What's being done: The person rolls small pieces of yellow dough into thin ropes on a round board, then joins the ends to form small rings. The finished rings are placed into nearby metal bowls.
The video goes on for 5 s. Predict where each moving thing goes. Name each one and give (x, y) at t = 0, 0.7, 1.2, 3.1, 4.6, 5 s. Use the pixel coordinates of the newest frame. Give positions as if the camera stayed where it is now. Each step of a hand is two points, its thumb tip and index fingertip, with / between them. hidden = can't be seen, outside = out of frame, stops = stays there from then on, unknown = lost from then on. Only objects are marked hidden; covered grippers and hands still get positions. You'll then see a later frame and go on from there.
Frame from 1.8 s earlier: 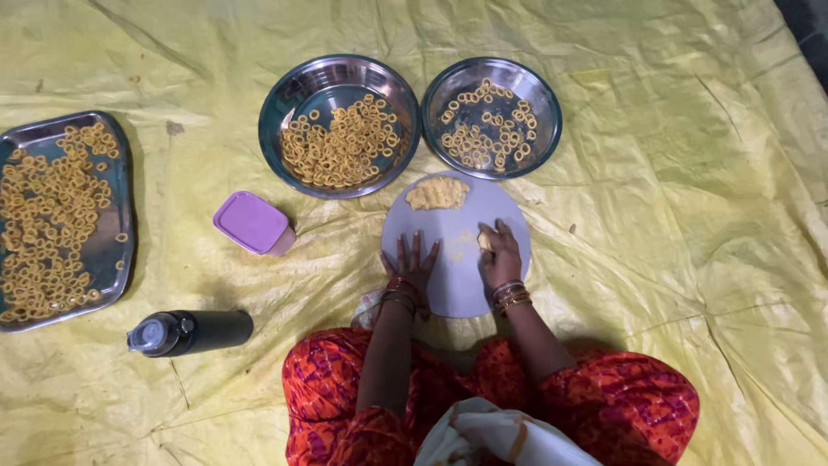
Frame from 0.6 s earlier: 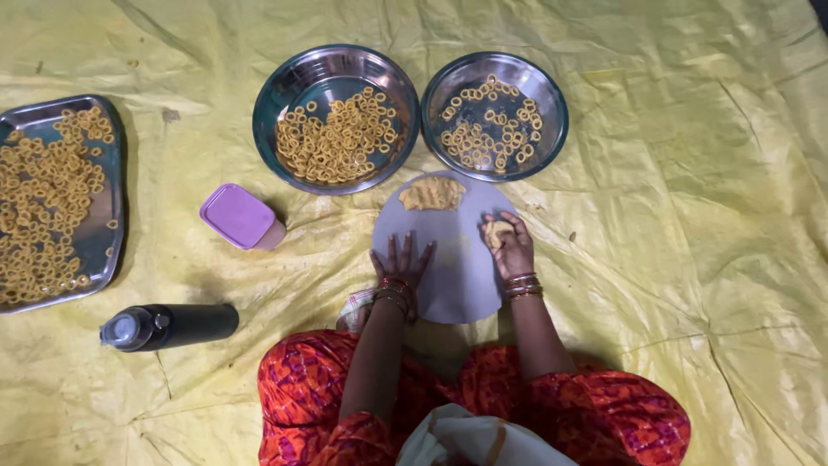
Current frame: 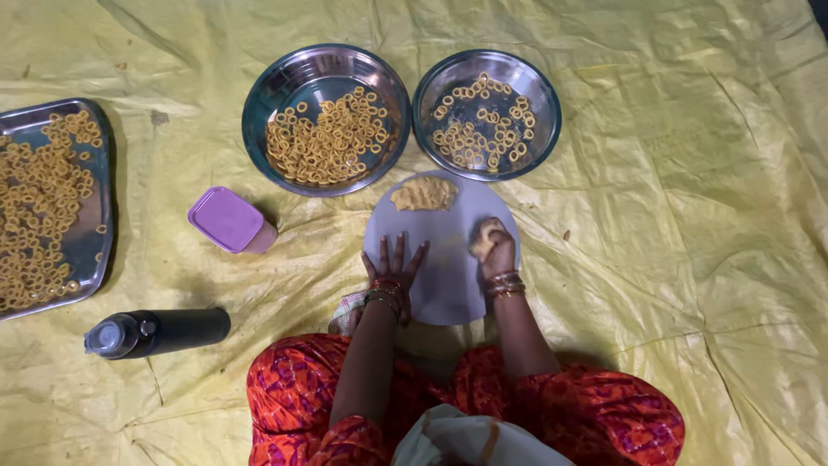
small piece of yellow dough: (485, 238) (484, 237) (506, 239) hidden hidden (451, 256)
right hand: (492, 230)/(487, 222) (488, 222)/(483, 213) (545, 211)/(515, 234) (461, 253)/(485, 236) (459, 186)/(506, 159) (444, 285)/(448, 252)

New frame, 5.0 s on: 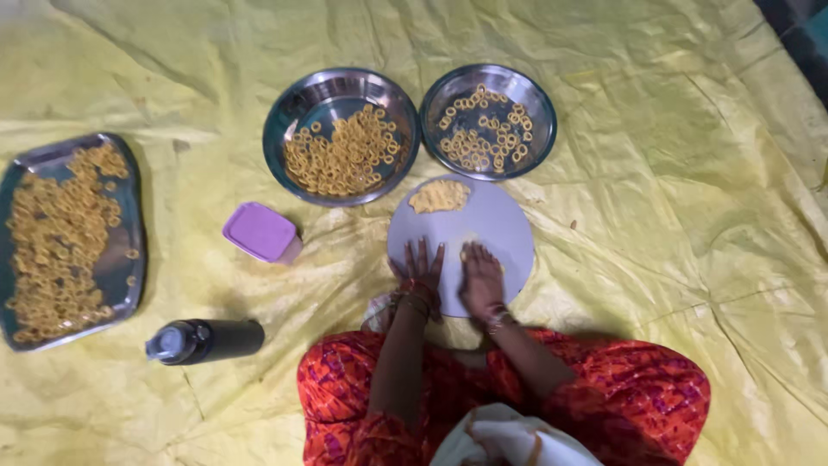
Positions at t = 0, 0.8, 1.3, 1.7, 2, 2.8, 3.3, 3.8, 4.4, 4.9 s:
small piece of yellow dough: (470, 249) (496, 258) (513, 238) (516, 237) hidden hidden hidden hidden hidden (450, 250)
left hand: (439, 321)/(441, 244) (488, 256)/(484, 256) (491, 234)/(492, 234) (451, 200)/(454, 177) (453, 218)/(427, 176) (414, 259)/(418, 238) (417, 256)/(424, 238) (415, 254)/(421, 239) (410, 265)/(410, 247) (409, 266)/(407, 247)
right hand: (466, 276)/(467, 245) (504, 255)/(496, 251) (524, 237)/(523, 225) (522, 243)/(520, 227) (495, 256)/(490, 238) (461, 203)/(493, 175) (424, 286)/(461, 251) (455, 195)/(491, 170) (437, 257)/(466, 220) (433, 255)/(463, 217)

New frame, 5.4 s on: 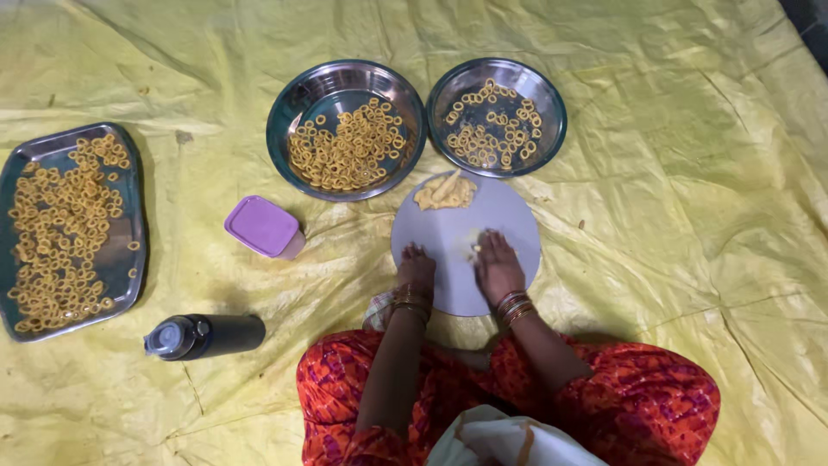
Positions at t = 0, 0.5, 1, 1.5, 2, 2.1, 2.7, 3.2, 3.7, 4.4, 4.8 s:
small piece of yellow dough: (476, 249) (485, 252) (493, 256) (496, 246) (493, 245) (489, 254) (486, 243) (484, 234) (477, 252) (487, 217) (485, 241)
left hand: (423, 261)/(420, 245) (423, 264)/(419, 245) (425, 257)/(420, 241) (435, 273)/(421, 250) (426, 260)/(420, 243) (426, 262)/(419, 244) (425, 258)/(420, 243) (426, 260)/(420, 244) (421, 255)/(413, 239) (427, 263)/(424, 248) (431, 265)/(429, 256)
right hand: (479, 268)/(487, 239) (462, 208)/(497, 179) (449, 291)/(480, 249) (445, 276)/(475, 232) (438, 267)/(468, 225) (440, 289)/(462, 245) (468, 220)/(503, 191) (472, 233)/(506, 200) (458, 277)/(494, 242) (469, 229)/(503, 200) (453, 271)/(482, 242)

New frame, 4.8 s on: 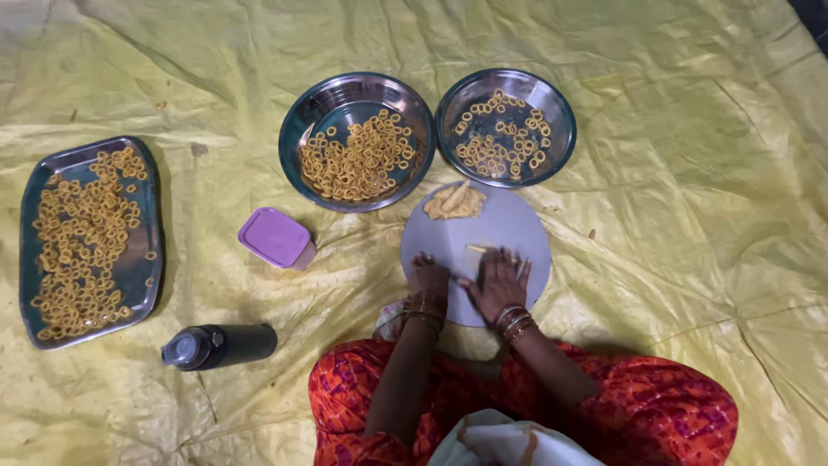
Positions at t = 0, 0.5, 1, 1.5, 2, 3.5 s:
small piece of yellow dough: (492, 252) (500, 262) (495, 265) (492, 251) (494, 249) (472, 268)
right hand: (460, 282)/(489, 253) (451, 282)/(469, 248) (451, 280)/(463, 252) (455, 263)/(481, 230) (460, 253)/(485, 223) (457, 310)/(480, 266)

